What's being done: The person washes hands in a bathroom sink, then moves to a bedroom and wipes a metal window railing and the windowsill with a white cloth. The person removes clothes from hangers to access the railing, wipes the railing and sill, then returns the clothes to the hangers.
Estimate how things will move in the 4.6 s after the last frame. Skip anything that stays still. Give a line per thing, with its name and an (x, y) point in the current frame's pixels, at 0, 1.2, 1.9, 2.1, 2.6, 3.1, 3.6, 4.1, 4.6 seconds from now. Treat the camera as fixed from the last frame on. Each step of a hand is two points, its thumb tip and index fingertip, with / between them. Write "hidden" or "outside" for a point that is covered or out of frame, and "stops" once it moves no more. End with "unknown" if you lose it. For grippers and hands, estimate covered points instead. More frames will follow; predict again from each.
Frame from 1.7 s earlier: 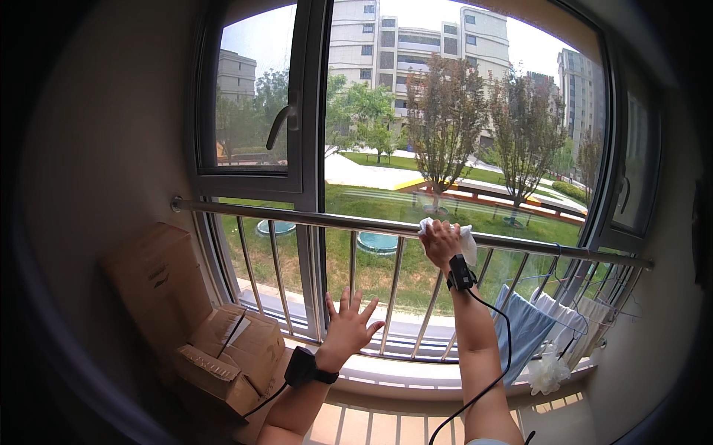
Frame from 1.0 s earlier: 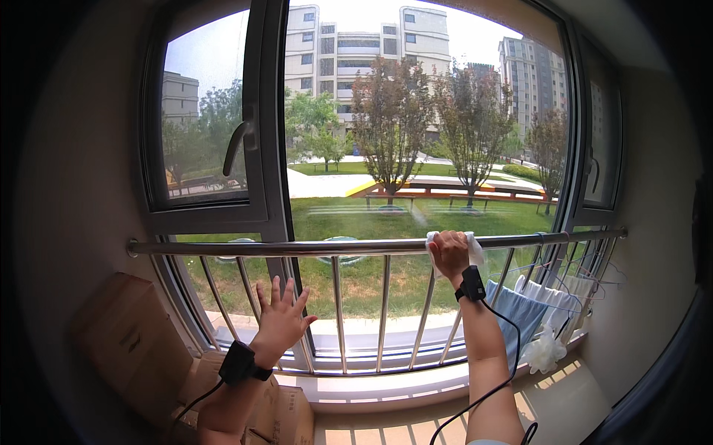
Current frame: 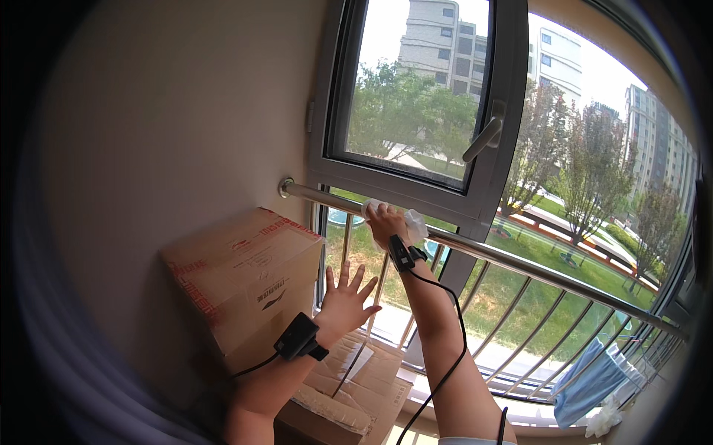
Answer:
white cloth: (394, 221) (325, 198) (558, 285) (583, 293) (566, 312) (516, 371) (532, 355) (511, 378) (540, 356)
left hand: (378, 306)/(373, 277) (366, 289)/(359, 262) (465, 321)/(453, 295) (487, 347)/(477, 324) (511, 407)/(508, 389) (481, 435)/(481, 420) (477, 439)/(477, 424) (474, 439)/(475, 424) (485, 431)/(487, 415)
right hand: (373, 223)/(377, 209) (311, 200)/(300, 188) (539, 279)/(547, 266) (584, 287)/(589, 279) (578, 295)/(574, 286) (525, 360)/(520, 362) (539, 343)/(539, 342) (522, 365)/(516, 366) (532, 365)/(538, 354)

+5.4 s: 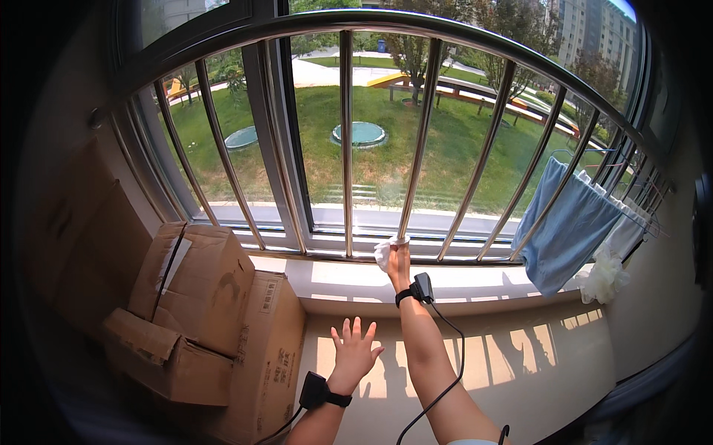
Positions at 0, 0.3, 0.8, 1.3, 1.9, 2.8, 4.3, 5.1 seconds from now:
white cloth: (388, 250) (399, 209) (375, 52) (336, 191) (343, 150) (287, 233) (382, 260) (324, 256)
left hand: (381, 348)/(372, 324) (380, 336)/(370, 307) (382, 318)/(369, 286) (366, 335)/(353, 307) (352, 321)/(336, 292) (357, 359)/(344, 332) (362, 355)/(357, 334) (352, 378)/(345, 358)
right hand: (395, 237)/(389, 240) (406, 192)/(404, 188) (354, 59)/(373, 48) (347, 177)/(352, 175) (348, 149)/(348, 142) (293, 214)/(299, 216) (368, 266)/(369, 254) (316, 263)/(312, 243)

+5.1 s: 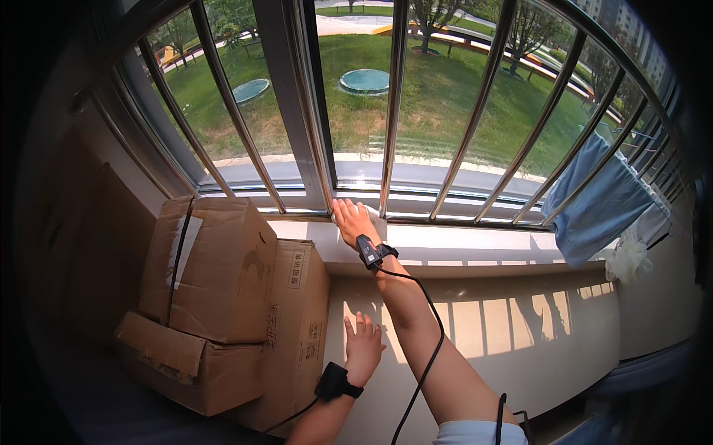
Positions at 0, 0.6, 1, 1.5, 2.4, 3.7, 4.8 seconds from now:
white cloth: (350, 215) (480, 221) (528, 218) (492, 246) (532, 376) (572, 371) (602, 333)
left hand: (383, 346)/(375, 325) (435, 344)/(431, 324) (441, 352)/(433, 336) (437, 359)/(428, 344) (533, 361)/(531, 360) (557, 383)/(564, 373) (562, 358)/(563, 343)
right hand: (341, 223)/(336, 201) (490, 234)/(476, 224) (529, 234)/(526, 220) (496, 244)/(494, 232) (548, 365)/(531, 365) (565, 380)/(572, 363) (593, 332)/(603, 324)

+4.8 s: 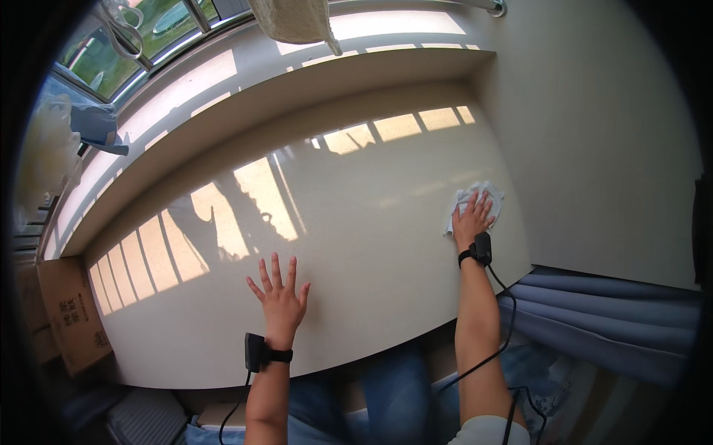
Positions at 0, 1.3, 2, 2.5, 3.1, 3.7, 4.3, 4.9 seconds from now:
white cloth: (475, 209) (492, 204) (459, 164) (418, 107) (200, 248) (373, 171) (192, 265) (239, 170)
left hand: (304, 284)/(291, 258) (384, 257)/(381, 228) (356, 226)/(349, 198) (332, 250)/(320, 225) (206, 311)/(189, 290) unknown
right hand: (450, 209)/(473, 192) (474, 204)/(493, 180) (439, 165)/(452, 140) (396, 108)/(413, 88) (198, 265)/(187, 239) (351, 173)/(372, 154) (192, 279)/(181, 257) (227, 176)/(238, 152)

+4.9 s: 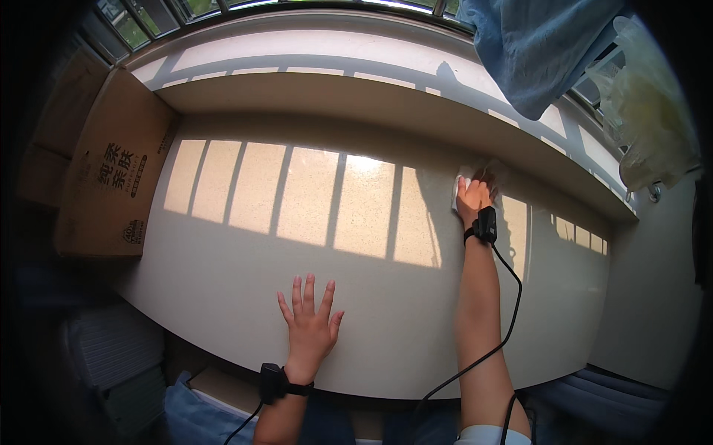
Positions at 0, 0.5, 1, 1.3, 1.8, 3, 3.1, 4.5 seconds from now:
white cloth: (475, 187) (282, 226) (475, 323) (273, 277) (481, 365) (191, 289) (193, 297) (406, 202)
right hand: (461, 183)/(482, 172) (274, 241)/(272, 210) (459, 308)/(485, 308) (254, 296)/(262, 268) (460, 360)/(487, 353) (187, 311)/(184, 286) (187, 319)/(183, 295) (390, 189)/(419, 190)

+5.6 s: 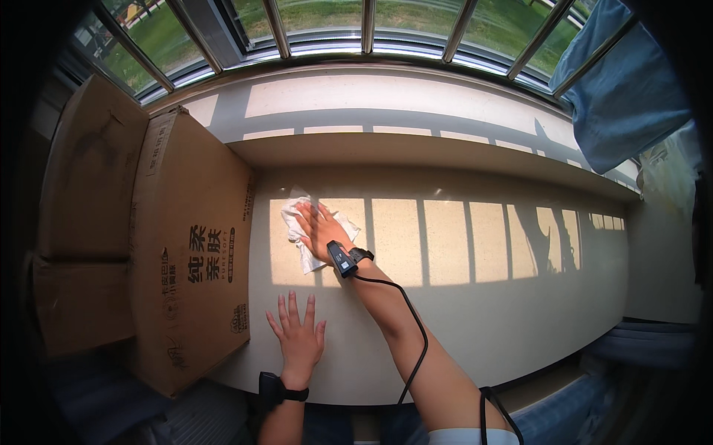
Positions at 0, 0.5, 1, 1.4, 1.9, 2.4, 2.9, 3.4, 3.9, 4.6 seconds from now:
white cloth: (315, 231) (538, 235) (349, 192) (277, 227) (422, 222) (448, 290) (387, 330) (326, 357) (229, 342) (169, 338)
left hand: (323, 323)/(311, 298) (369, 319)/(366, 293) (326, 338)/(315, 313) (311, 351)/(298, 326) (324, 370)/(311, 348) (326, 390)/(317, 370) (317, 397)/(304, 378) (284, 403)/(264, 388) (231, 402)/(212, 388) (213, 399)/(193, 386)
right hand: (301, 238)/(299, 215) (529, 227)/(544, 225) (329, 190)/(351, 168) (262, 241)/(262, 217) (405, 226)/(421, 201) (430, 287)/(455, 274) (374, 345)/(378, 316) (319, 376)/(317, 350) (229, 358)/(214, 334) (172, 355)/(158, 338)

